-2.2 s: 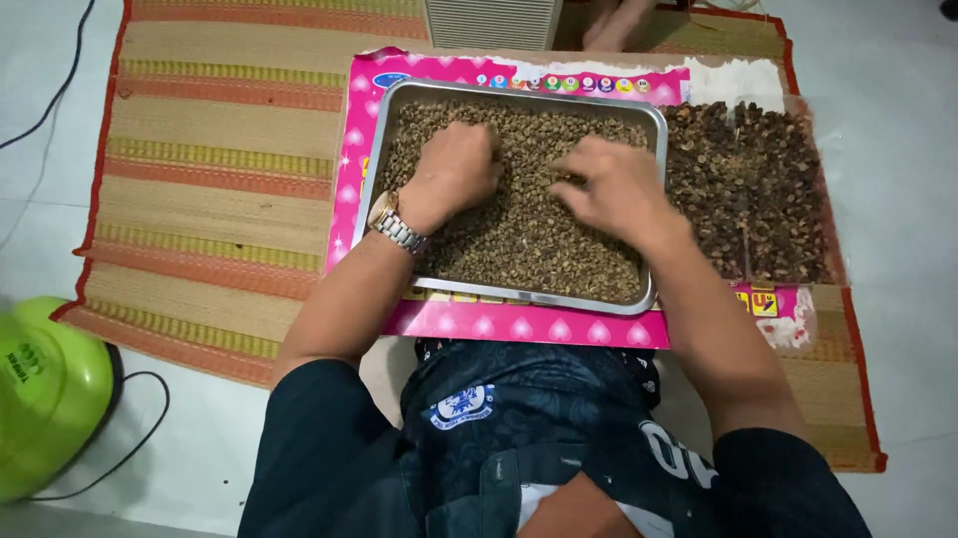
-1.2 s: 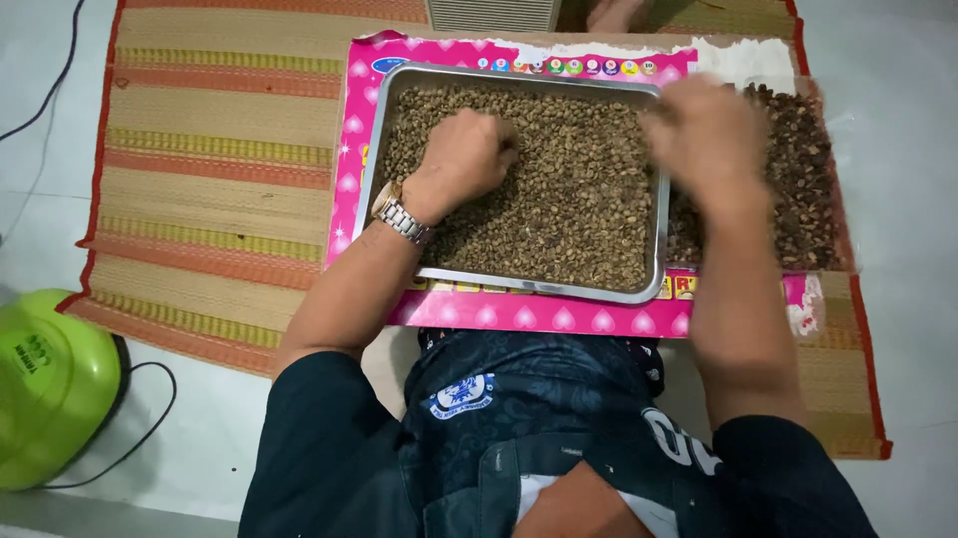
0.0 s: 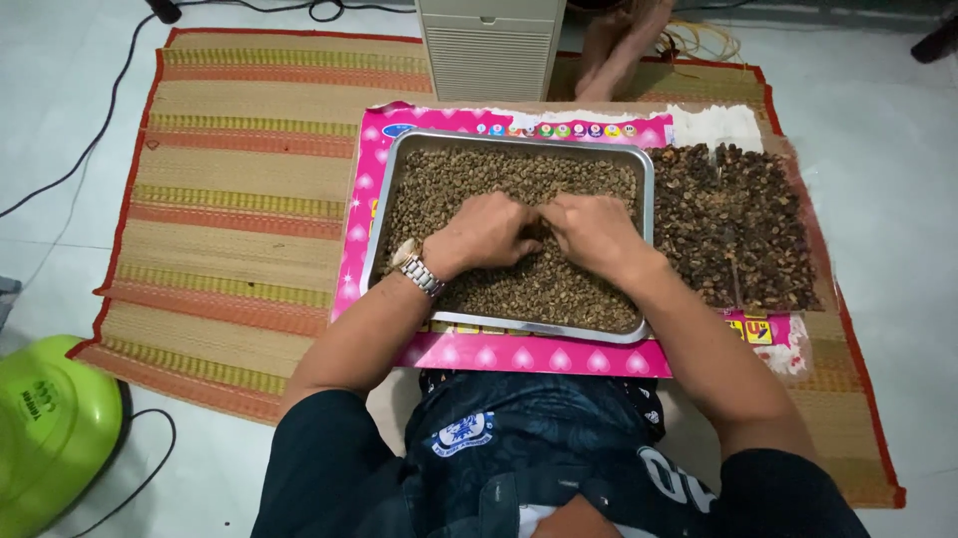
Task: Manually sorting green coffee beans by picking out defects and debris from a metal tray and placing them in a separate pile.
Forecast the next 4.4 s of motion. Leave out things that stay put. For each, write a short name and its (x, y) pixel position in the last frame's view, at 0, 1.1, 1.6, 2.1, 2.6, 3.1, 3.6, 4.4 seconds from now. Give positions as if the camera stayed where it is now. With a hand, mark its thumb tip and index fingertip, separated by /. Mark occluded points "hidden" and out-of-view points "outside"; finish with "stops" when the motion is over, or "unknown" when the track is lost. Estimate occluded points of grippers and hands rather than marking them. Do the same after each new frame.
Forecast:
left hand: (527, 246)/(523, 234) (516, 251)/(510, 244) (533, 201)/(534, 202) (538, 200)/(548, 200) (537, 199)/(542, 208) (538, 195)/(548, 203) (533, 172)/(552, 198) (528, 160)/(558, 193)

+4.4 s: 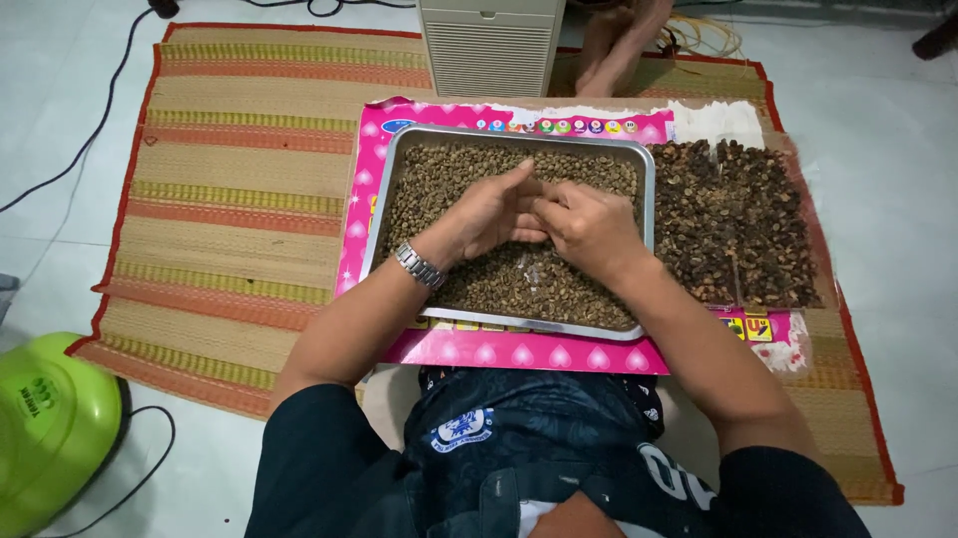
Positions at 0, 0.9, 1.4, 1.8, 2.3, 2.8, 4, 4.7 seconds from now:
left hand: (527, 156)/(557, 189) (542, 179)/(543, 197) (540, 206)/(539, 204) (522, 211)/(519, 206) (525, 239)/(518, 229) (524, 219)/(516, 216) (507, 193)/(512, 191) (520, 185)/(525, 179)
right hand: (536, 206)/(537, 204) (648, 210)/(659, 216) (610, 218)/(618, 218) (542, 272)/(547, 258) (580, 223)/(586, 222) (686, 198)/(687, 187) (546, 217)/(553, 218) (540, 203)/(542, 186)

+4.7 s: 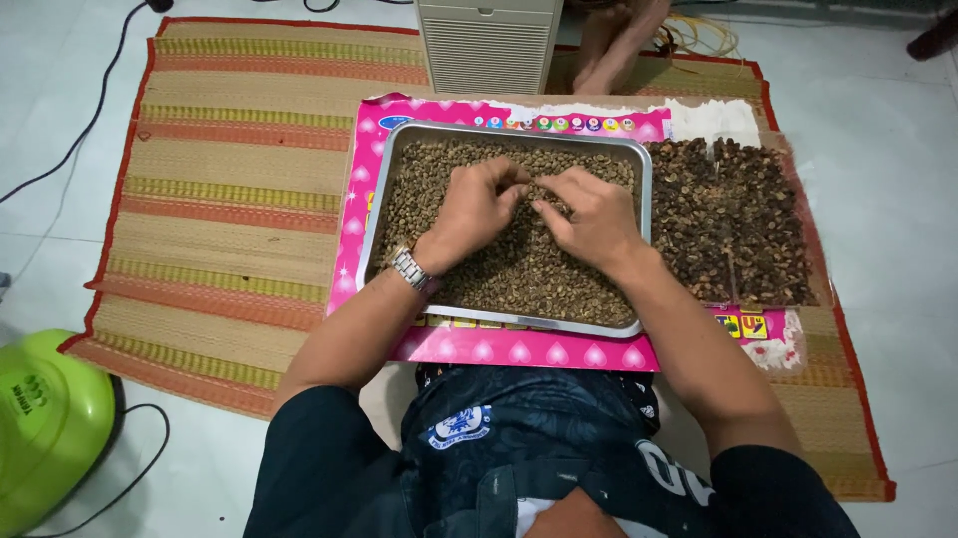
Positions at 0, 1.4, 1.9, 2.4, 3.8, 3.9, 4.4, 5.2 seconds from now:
left hand: (520, 184)/(526, 178) (471, 110)/(527, 140) (474, 120)/(543, 152) (487, 123)/(538, 146) (543, 269)/(543, 232) (538, 284)/(544, 242) (502, 202)/(510, 199) (477, 121)/(530, 151)
right hand: (540, 203)/(542, 186) (559, 215)/(564, 209) (556, 181)/(548, 168) (542, 190)/(535, 185) (581, 234)/(578, 224) (569, 248)/(569, 233) (528, 239)/(534, 234) (545, 193)/(547, 177)

